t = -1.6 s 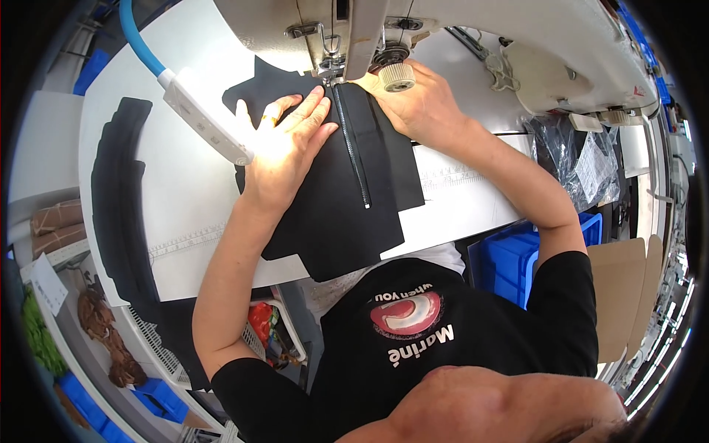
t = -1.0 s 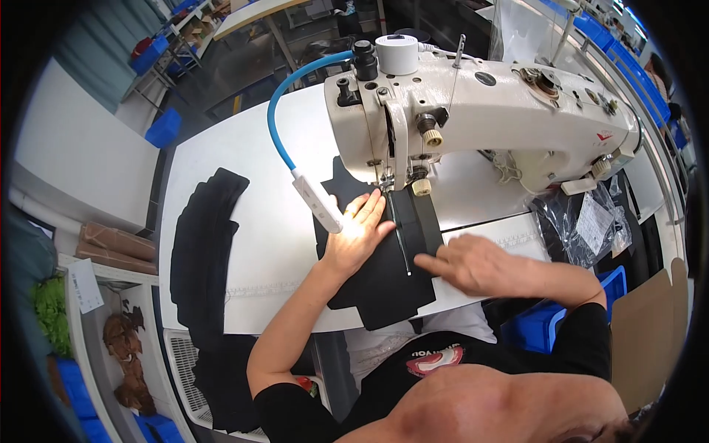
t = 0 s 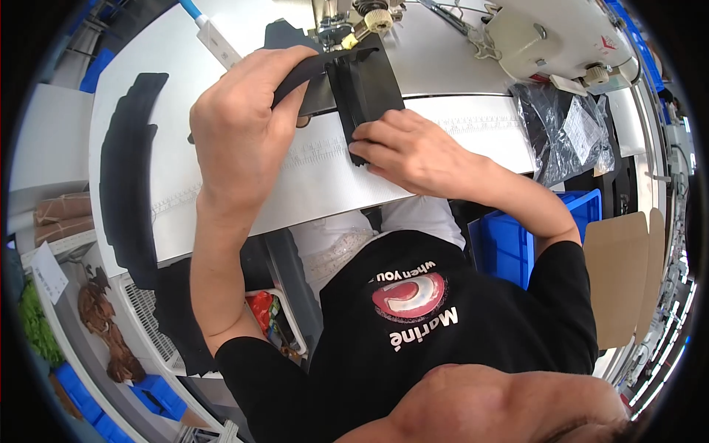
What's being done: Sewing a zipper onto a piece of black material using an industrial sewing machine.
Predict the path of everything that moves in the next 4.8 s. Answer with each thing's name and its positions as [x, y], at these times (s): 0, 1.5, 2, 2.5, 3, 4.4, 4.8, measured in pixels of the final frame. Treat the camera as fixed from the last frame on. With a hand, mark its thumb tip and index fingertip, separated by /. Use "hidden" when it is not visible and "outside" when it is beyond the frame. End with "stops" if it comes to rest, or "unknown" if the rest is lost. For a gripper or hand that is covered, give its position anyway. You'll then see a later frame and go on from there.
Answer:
black fabric panel with zipper: [332, 89] [342, 88] [328, 121] stops
left hand: [302, 76]/[310, 51] [303, 92]/[315, 67] [336, 193]/[352, 161] [343, 198]/[356, 163] [344, 195]/[358, 161] [335, 131]/[337, 106] [338, 135]/[336, 105]
right hand: [383, 159]/[365, 146] [375, 166]/[370, 157] [374, 207]/[373, 188] [376, 209]/[378, 195] [376, 209]/[378, 194] [389, 170]/[365, 151] [384, 168]/[365, 149]

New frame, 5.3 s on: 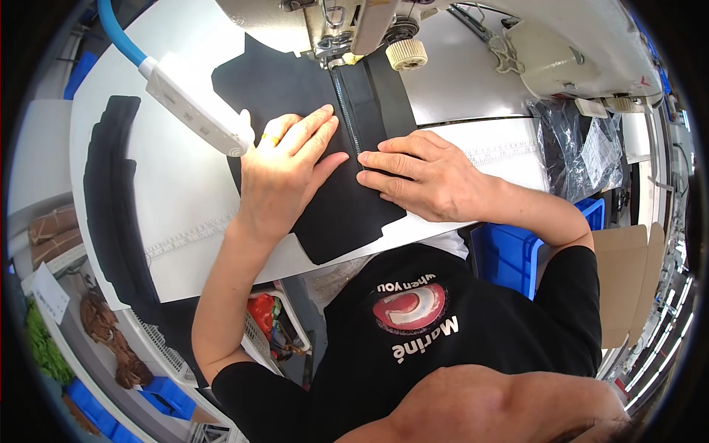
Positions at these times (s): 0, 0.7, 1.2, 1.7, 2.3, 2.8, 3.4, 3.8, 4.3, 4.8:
black fabric panel with zipper: [325, 144] [319, 125] [319, 108] [307, 89] [297, 74] [301, 72] [294, 66] [279, 68] [280, 66] [358, 68]
left hand: [335, 155]/[333, 120] [327, 126]/[321, 93] [316, 103]/[316, 77] [329, 119]/[321, 90] [337, 123]/[331, 89] [330, 113]/[327, 81] [330, 111]/[326, 80] [330, 110]/[324, 80] [330, 109]/[324, 80] [336, 112]/[321, 75]
right hand: [387, 191]/[369, 174] [382, 168]/[356, 150] [370, 144]/[351, 123] [362, 122]/[346, 100] [365, 107]/[352, 94] [378, 64]/[372, 74] [355, 106]/[345, 82] [355, 104]/[343, 79] [356, 103]/[344, 82] [372, 149]/[370, 107]

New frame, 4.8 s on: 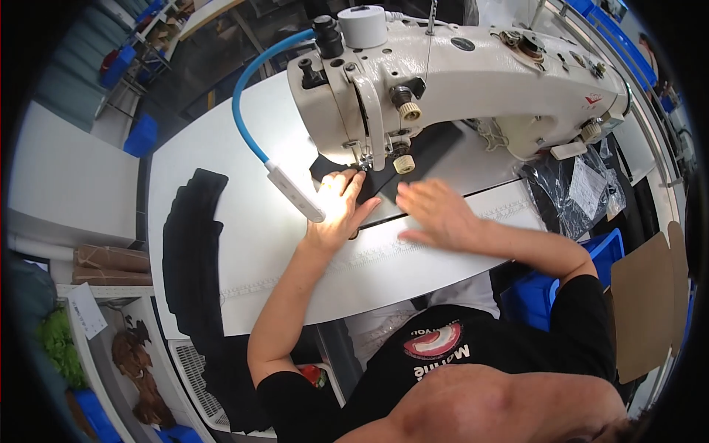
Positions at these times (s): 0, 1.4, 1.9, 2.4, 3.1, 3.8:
black fabric panel with zipper: [388, 168] [415, 170] [408, 178] [420, 204] [424, 194] [423, 189]
left hand: [375, 202]/[363, 175] [352, 191]/[359, 181] [355, 206]/[360, 195] [376, 245]/[378, 230] [377, 187]/[362, 205] [373, 228]/[375, 214]
right hand: [403, 228]/[399, 197] [624, 84]/[626, 85] [431, 203]/[422, 167] [444, 301]/[432, 280] [407, 255]/[391, 225] [424, 275]/[405, 258]

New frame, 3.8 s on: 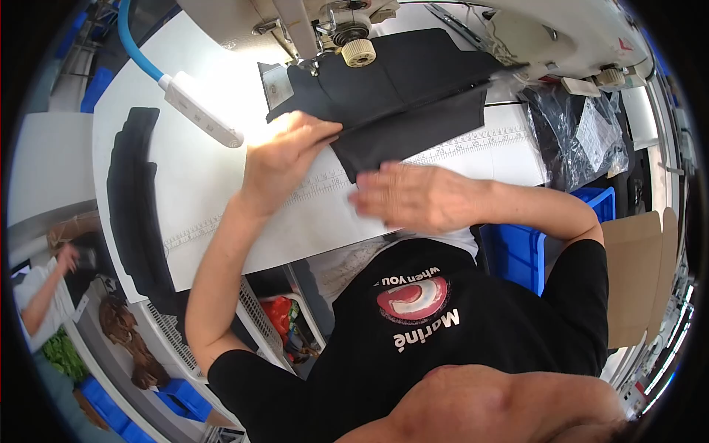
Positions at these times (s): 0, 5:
black fabric panel with zipper: [393, 97] [374, 67]
left hand: [326, 147]/[329, 129] [300, 91]/[308, 80]
right hand: [393, 205]/[368, 184] [491, 89]/[472, 50]

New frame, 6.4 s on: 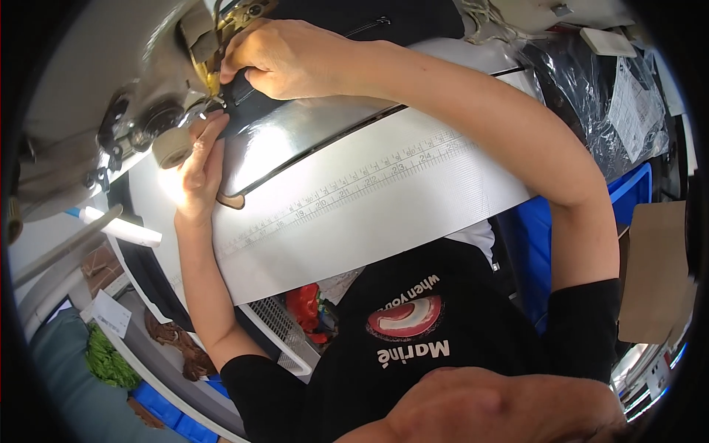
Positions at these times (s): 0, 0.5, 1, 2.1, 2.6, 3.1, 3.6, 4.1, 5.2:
black fabric panel with zipper: [343, 28] [325, 50] [286, 70] [316, 52] [321, 47] [319, 42] stops
left hand: [212, 139]/[221, 116] [224, 135]/[233, 115] [227, 112]/[230, 96] [234, 123]/[240, 103] [232, 123]/[237, 102] [236, 123]/[239, 104] [235, 122]/[241, 101] [244, 124]/[244, 105] [245, 122]/[243, 106]
right hand: [248, 74]/[232, 82] [284, 62]/[273, 73] [300, 74]/[276, 65] unknown

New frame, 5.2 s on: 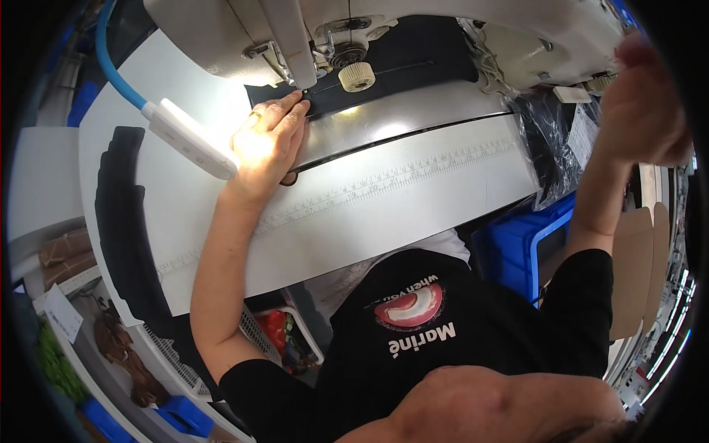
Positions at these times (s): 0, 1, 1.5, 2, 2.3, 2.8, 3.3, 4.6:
black fabric panel with zipper: [382, 66] [386, 60] [383, 62] [388, 138] [380, 154] [387, 164] [383, 163] [385, 141]
left hand: [297, 115]/[305, 100] [295, 113]/[303, 100] [294, 111]/[302, 97] [309, 136]/[298, 112] [323, 139]/[309, 109] [321, 145]/[313, 113] [312, 139]/[304, 110] [377, 210]/[359, 198]

